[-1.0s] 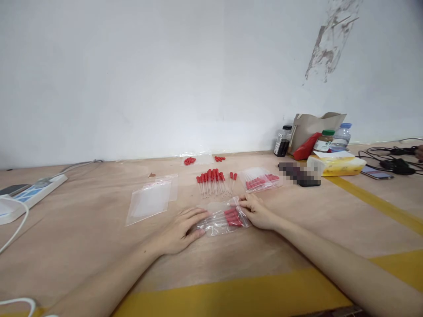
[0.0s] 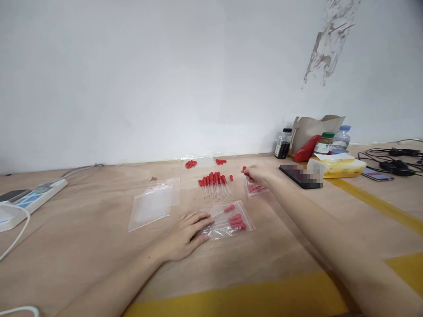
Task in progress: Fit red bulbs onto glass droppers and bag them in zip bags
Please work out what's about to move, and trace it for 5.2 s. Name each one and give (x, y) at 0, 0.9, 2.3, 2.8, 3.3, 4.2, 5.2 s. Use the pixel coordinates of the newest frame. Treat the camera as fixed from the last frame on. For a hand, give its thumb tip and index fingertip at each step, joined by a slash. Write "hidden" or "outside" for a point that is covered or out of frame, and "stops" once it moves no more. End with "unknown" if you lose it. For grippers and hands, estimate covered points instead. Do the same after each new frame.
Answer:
clear zip bag of droppers: (227, 221) (227, 221) (236, 212) (254, 184) stops
clear zip bag: (151, 209) (151, 209) (151, 209) (151, 205) (156, 202) (218, 224) (224, 223)
glass dropper with red bulb: (246, 180) (245, 203) hidden hidden hidden hidden hidden
glass dropper with red bulb: (232, 184) (232, 184) (232, 184) (232, 184) (232, 184) hidden (258, 197)
left hand: (208, 235)/(216, 221) (208, 235)/(216, 221) (205, 231)/(211, 214) (170, 205)/(158, 200) (158, 199)/(159, 201) (205, 242)/(216, 224) (203, 235)/(211, 222)
right hand: (240, 170)/(242, 172) (250, 199)/(256, 196) (247, 197)/(252, 201) (257, 181)/(265, 185) (260, 184)/(262, 181) unknown

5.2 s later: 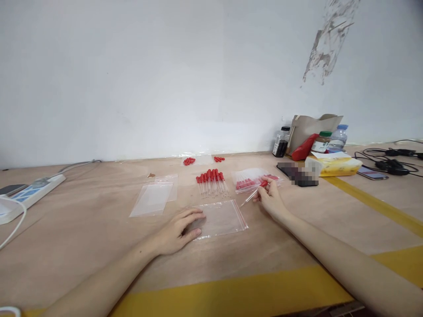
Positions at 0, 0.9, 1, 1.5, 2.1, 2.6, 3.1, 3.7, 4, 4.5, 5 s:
glass dropper with red bulb: (254, 194) (253, 195) (249, 196) (234, 212) (225, 216) stops
glass dropper with red bulb: hidden hidden hidden hidden hidden hidden (225, 184) (255, 188) (249, 195) (236, 209) (222, 213)
right hand: (256, 188)/(261, 179) (253, 190)/(258, 183) (252, 192)/(257, 186) (243, 213)/(244, 209) (236, 218)/(238, 211) (244, 198)/(242, 198) (221, 182)/(223, 176) (251, 183)/(257, 172) (248, 189)/(255, 186) (243, 211)/(241, 206) (242, 199)/(242, 199)

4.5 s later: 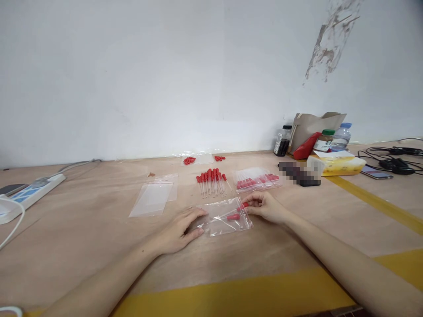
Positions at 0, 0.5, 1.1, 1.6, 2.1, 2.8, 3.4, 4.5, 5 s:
glass dropper with red bulb: (237, 210) (223, 214) (223, 215) (223, 215) (224, 215) hidden hidden hidden hidden
glass dropper with red bulb: (227, 182) (227, 182) (233, 175) (258, 190) (249, 196) (234, 208) hidden hidden hidden
glass dropper with red bulb: hidden hidden hidden hidden hidden hidden hidden (258, 185) (249, 194)
right hand: (244, 211)/(242, 206) (243, 199)/(243, 199) (231, 176)/(231, 169) (258, 186)/(265, 177) (249, 192)/(258, 186) (241, 207)/(240, 202) (231, 185)/(231, 182) (253, 185)/(260, 170) (252, 189)/(259, 187)

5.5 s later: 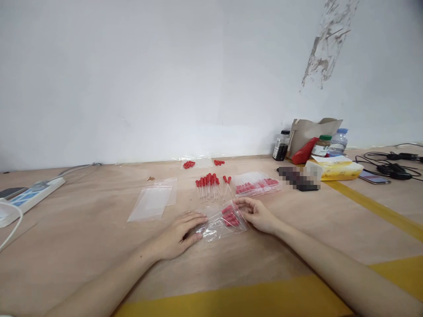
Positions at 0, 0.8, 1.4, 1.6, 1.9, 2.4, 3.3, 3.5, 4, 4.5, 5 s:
clear zip bag: (221, 221) (224, 220) (224, 221) (225, 221) (225, 221) (223, 220) (225, 220) (242, 193) (243, 183) stops
clear zip bag: (149, 203) (149, 203) (149, 203) (149, 203) (149, 203) (149, 203) (149, 203) (149, 203) (151, 200) (159, 196) (208, 217)
glass dropper with red bulb: (228, 185) (228, 185) (255, 192) (253, 195) (249, 203) (233, 212) hidden hidden hidden hidden hidden
left hand: (202, 235)/(211, 221) (201, 234)/(211, 222) (201, 234)/(211, 225) (201, 233)/(211, 224) (201, 234)/(211, 224) (201, 234)/(209, 218) (199, 230)/(207, 214) (181, 209)/(180, 198) (158, 206)/(153, 207) (169, 205)/(176, 198) (197, 244)/(208, 226)
right hand: (237, 214)/(234, 204) (227, 182)/(228, 180) (255, 184)/(262, 177) (253, 191)/(263, 185) (249, 197)/(258, 191) (241, 207)/(243, 207) (234, 208)/(237, 209) (254, 185)/(255, 184) (245, 181)/(251, 186) (259, 192)/(256, 188) (230, 185)/(228, 186)

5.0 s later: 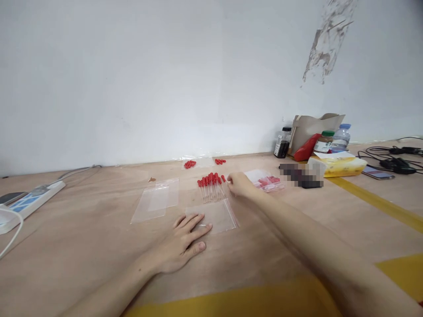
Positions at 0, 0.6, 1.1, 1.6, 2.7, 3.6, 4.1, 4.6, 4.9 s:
clear zip bag: (211, 217) (216, 220) (218, 219) (218, 219) (220, 218) (223, 220) stops
glass dropper with red bulb: (225, 183) (243, 180) (256, 194) (255, 194) (240, 207) (231, 217) (225, 221) (228, 218) (224, 222)
left hand: (202, 246)/(212, 227) (204, 249)/(214, 231) (201, 230)/(209, 220) (202, 232)/(209, 220) (202, 233)/(209, 217) (204, 235)/(219, 230) stops
right hand: (233, 185)/(230, 185) (240, 179)/(242, 167) (255, 189)/(266, 182) (254, 189)/(265, 183) (247, 202)/(251, 197) (242, 217)/(243, 214) (231, 226)/(228, 220) (242, 218)/(240, 213) (236, 223)/(236, 219)

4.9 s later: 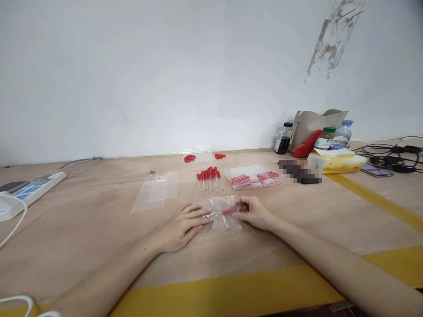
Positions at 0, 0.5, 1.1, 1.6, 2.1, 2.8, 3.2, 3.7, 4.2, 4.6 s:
glass dropper with red bulb: hidden hidden (222, 179) (256, 186) (250, 192) (254, 192) (245, 200) (231, 212) (221, 212) (221, 211)
left hand: (201, 226)/(215, 219) (201, 225)/(210, 217) (201, 225)/(210, 217) (200, 224)/(209, 217) (200, 225)/(209, 218) (200, 225)/(210, 219) (200, 226)/(208, 214) (200, 225)/(208, 213) (200, 225)/(211, 216) (201, 224)/(212, 218)
right hand: (233, 215)/(233, 212) (236, 185)/(234, 186) (221, 178)/(221, 171) (253, 182)/(260, 170) (250, 188)/(259, 184) (254, 187)/(262, 184) (249, 193)/(255, 190) (239, 214)/(240, 211) (241, 195)/(238, 194) (220, 174)/(221, 172)

